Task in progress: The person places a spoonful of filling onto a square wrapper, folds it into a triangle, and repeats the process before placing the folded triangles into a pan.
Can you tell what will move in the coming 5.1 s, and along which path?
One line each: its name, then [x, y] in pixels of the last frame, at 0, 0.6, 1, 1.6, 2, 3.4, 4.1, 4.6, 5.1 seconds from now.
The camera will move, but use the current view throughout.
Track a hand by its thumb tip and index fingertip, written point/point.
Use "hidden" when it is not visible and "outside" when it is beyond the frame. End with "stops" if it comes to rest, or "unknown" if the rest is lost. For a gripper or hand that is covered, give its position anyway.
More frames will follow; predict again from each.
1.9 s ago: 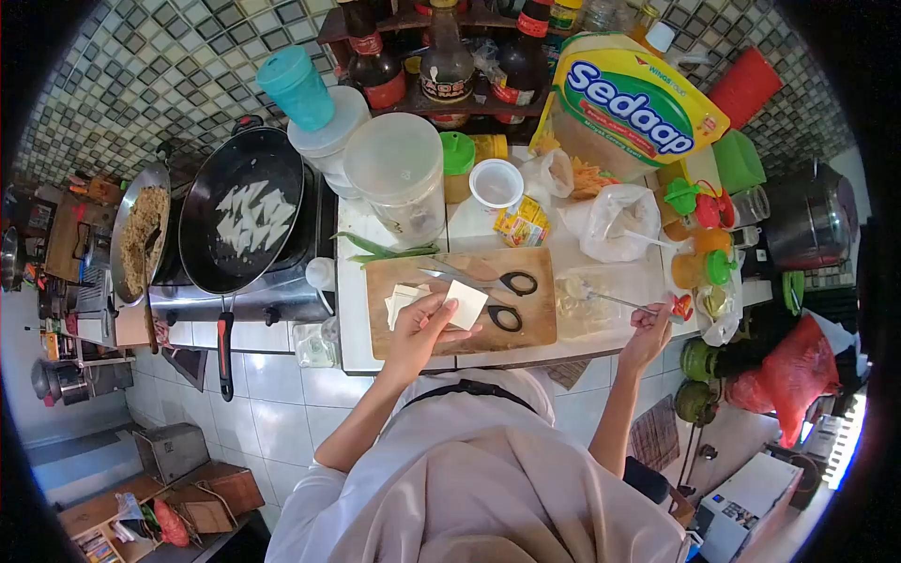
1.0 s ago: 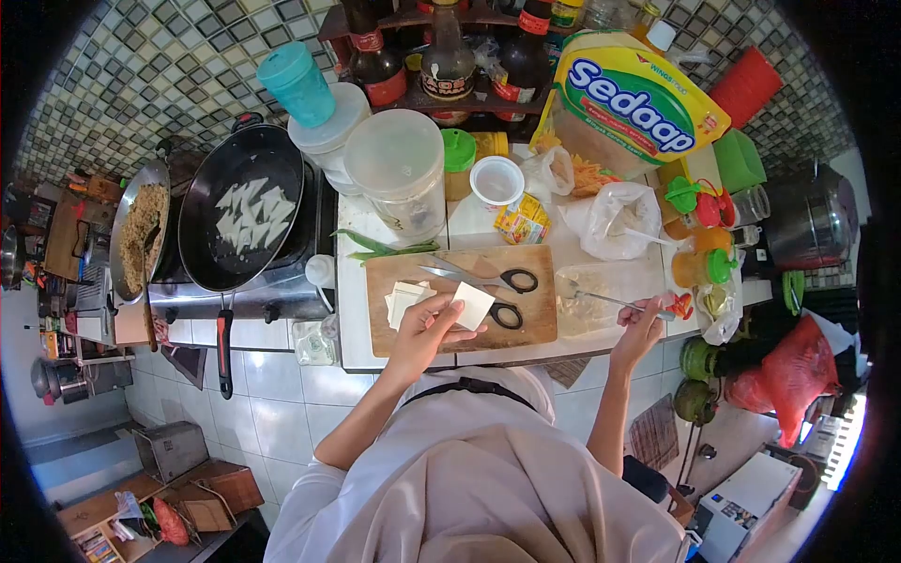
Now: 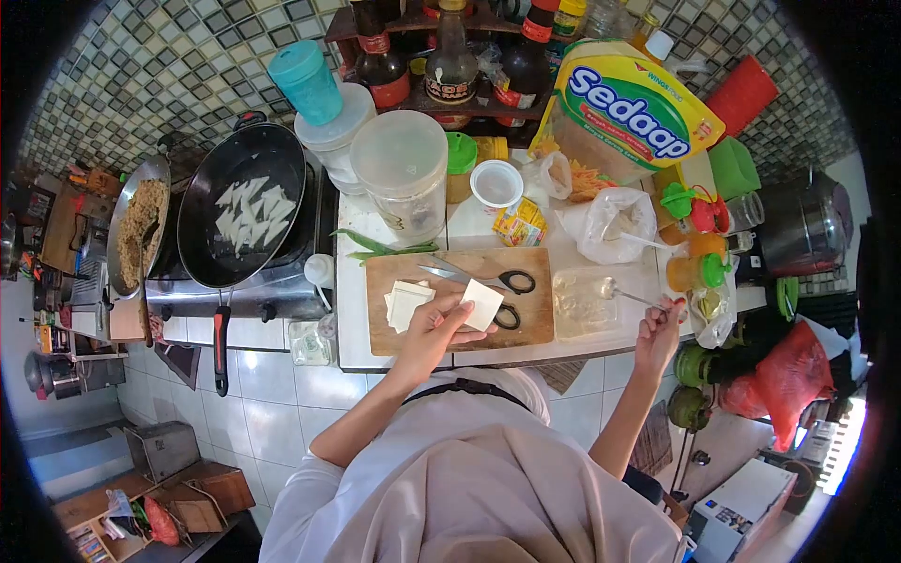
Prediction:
metal spoon: [641, 301] [608, 304] [590, 307] [593, 284] [589, 286] [618, 306] stops
square dough wrapper: [481, 304] [513, 289] [506, 284] [505, 282] [510, 287] [501, 287] [505, 299] [508, 302] [511, 308]
left hand: [469, 304]/[485, 302] [499, 304]/[517, 284] [493, 302]/[509, 278] [489, 302]/[502, 276] [491, 302]/[505, 277] [474, 289]/[497, 274] [472, 299]/[501, 290] [481, 310]/[498, 285] [505, 335]/[505, 289]
right hand: [685, 304]/[664, 302] [688, 331]/[656, 316] [645, 347]/[617, 317] [669, 283]/[639, 291] [655, 277]/[635, 287] [645, 314]/[665, 314] [528, 327]/[528, 323] [524, 325]/[533, 317] [527, 315]/[535, 309]

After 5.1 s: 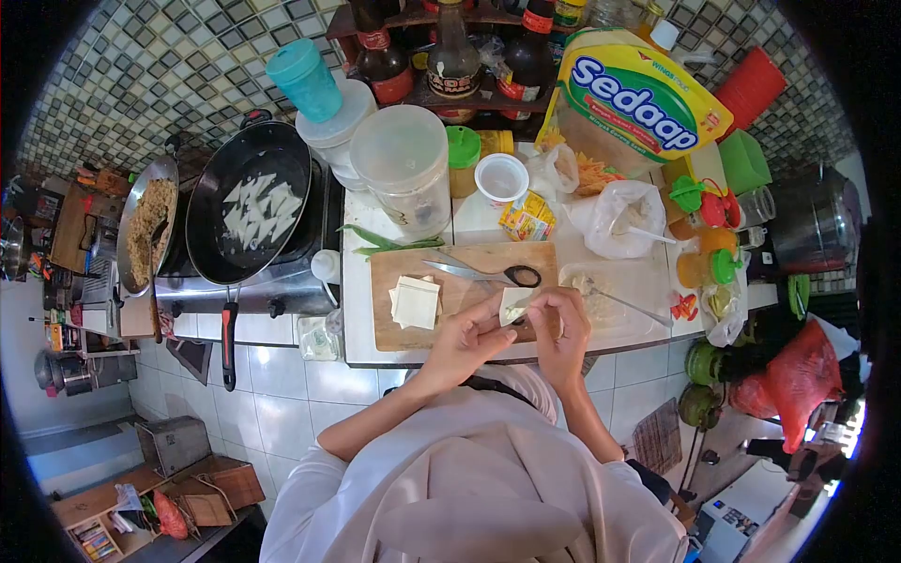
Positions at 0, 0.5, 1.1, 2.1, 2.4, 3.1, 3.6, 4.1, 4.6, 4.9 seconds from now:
square dough wrapper: [515, 304] [509, 315] [513, 312] [513, 311] [506, 315] [499, 318] stops
left hand: [508, 331]/[509, 285] [489, 308]/[503, 303] [499, 322]/[515, 311] [509, 328]/[516, 307] [515, 341]/[509, 303] [504, 330]/[509, 312] [498, 325]/[503, 315] [500, 333]/[500, 315] stops
right hand: [531, 311]/[539, 305] [530, 323]/[535, 316] [528, 304]/[533, 299] [531, 303]/[536, 298] [524, 306]/[529, 299] [519, 321]/[518, 313] [517, 319]/[519, 320] stops

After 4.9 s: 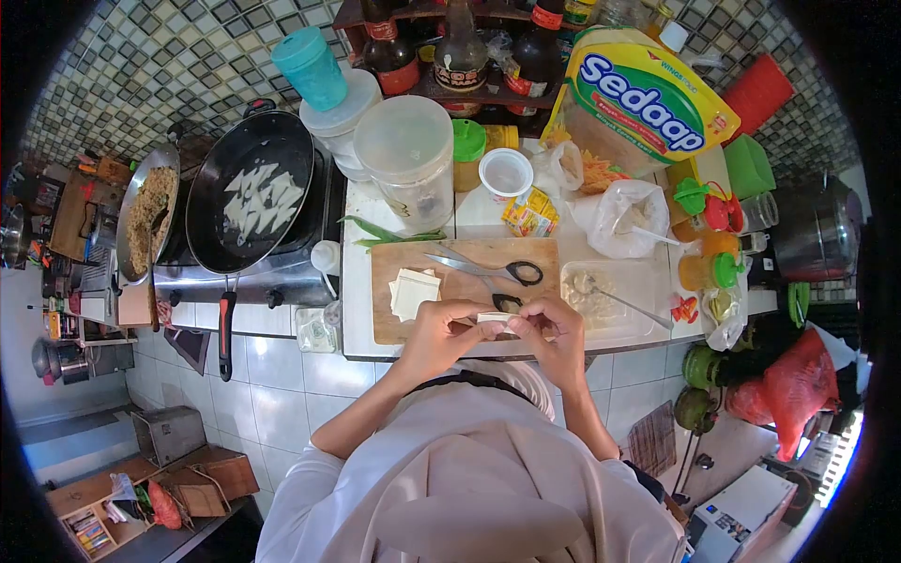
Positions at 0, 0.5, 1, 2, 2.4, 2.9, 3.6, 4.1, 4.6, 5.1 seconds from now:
square dough wrapper: [496, 320] [417, 266] [255, 191] hidden hidden hidden hidden hidden hidden hidden
square dough wrapper: [415, 297] [415, 297] [415, 297] [415, 297] [415, 297] [415, 297] [422, 298] [420, 287] [417, 280] [396, 272]
left hand: [498, 329]/[500, 315] [426, 274]/[429, 260] [265, 186]/[261, 184] [268, 213]/[274, 200] [422, 311]/[411, 269] [426, 322]/[422, 292] [428, 330]/[430, 296] [429, 328]/[428, 298] [407, 286]/[405, 277] [381, 261]/[391, 256]
right hand: [513, 320]/[520, 321] [542, 305]/[540, 305] [600, 289]/[595, 291] [679, 315]/[695, 310] [663, 311]/[676, 298] [637, 293]/[621, 293] [665, 300]/[646, 302] [653, 290]/[631, 300] [662, 302]/[639, 308] [655, 294]/[634, 303]

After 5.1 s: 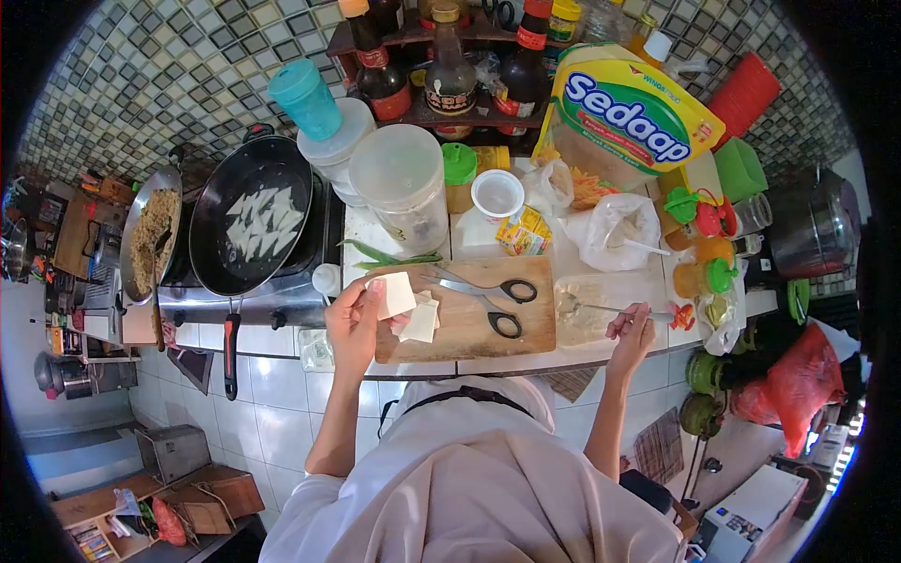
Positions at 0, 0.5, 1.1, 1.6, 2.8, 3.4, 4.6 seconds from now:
metal spoon: [614, 310] [616, 306] [646, 307] [665, 314] [627, 346] [612, 349] [624, 338]
square dough wrapper: [393, 294] [423, 299] [471, 305] [560, 310] [573, 301] [560, 295] [557, 294]
left hand: [379, 285]/[389, 279] [419, 297]/[428, 293] [456, 298]/[473, 295] [547, 298]/[561, 300] [555, 296]/[574, 299] [541, 298]/[559, 292] [539, 298]/[554, 290]
right hand: [648, 304]/[627, 315] [653, 301]/[635, 307] [691, 311]/[674, 309] [722, 322]/[706, 320] [678, 418]/[661, 374] [651, 400]/[638, 366] [675, 377]/[660, 363]

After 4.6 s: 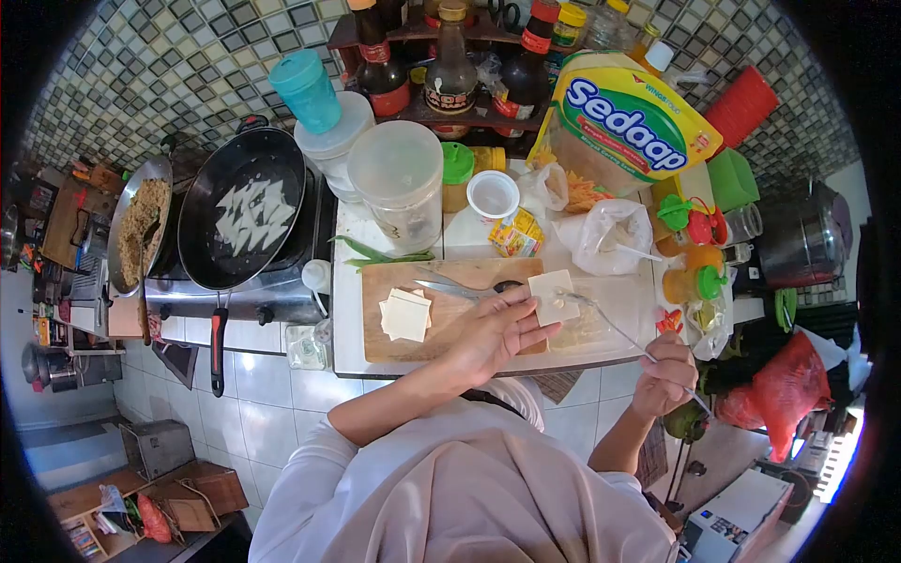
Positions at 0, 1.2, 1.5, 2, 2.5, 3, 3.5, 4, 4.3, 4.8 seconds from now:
metal spoon: [631, 342] [615, 314] [616, 326] stops
square dough wrapper: [553, 297] [532, 298] [532, 299] [525, 299] [517, 295] [512, 297] [511, 304] [514, 307] [516, 308] [509, 310]
left hand: [534, 300]/[549, 293] [505, 301]/[527, 288] [501, 299]/[528, 290] [490, 301]/[516, 294] [508, 317]/[514, 286] [515, 317]/[520, 294] [491, 304]/[511, 294] [494, 309]/[519, 305] [500, 315]/[523, 304] [510, 319]/[529, 314]
right hand: [668, 380]/[653, 367] [639, 316]/[644, 307] [657, 320]/[680, 315] [537, 336]/[531, 325] [533, 320]/[540, 310] [533, 303]/[539, 300] [529, 301]/[535, 299] stops

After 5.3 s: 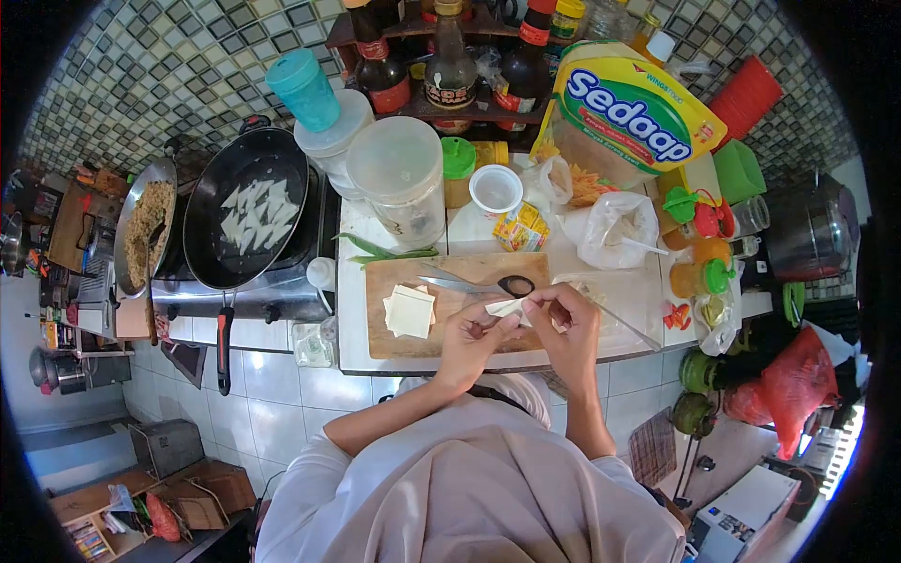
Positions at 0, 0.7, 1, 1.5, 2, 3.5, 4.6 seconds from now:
metal spoon: [619, 321] [619, 321] [619, 321] [619, 321] [619, 321] [619, 321] [609, 298]
square dough wrapper: [508, 308] [507, 315] [507, 319] [508, 320] [500, 321] [233, 247] hidden
left hand: [510, 314]/[519, 302] [511, 324]/[513, 333] [518, 335]/[519, 340] [527, 345]/[535, 346] [512, 331]/[517, 312] [237, 244]/[234, 243] [411, 332]/[411, 302]
right hand: [530, 306]/[535, 302] [527, 315]/[529, 312] [526, 319]/[528, 316] [528, 317]/[531, 314] [526, 321]/[530, 316] [637, 307]/[642, 302] [639, 296]/[625, 298]

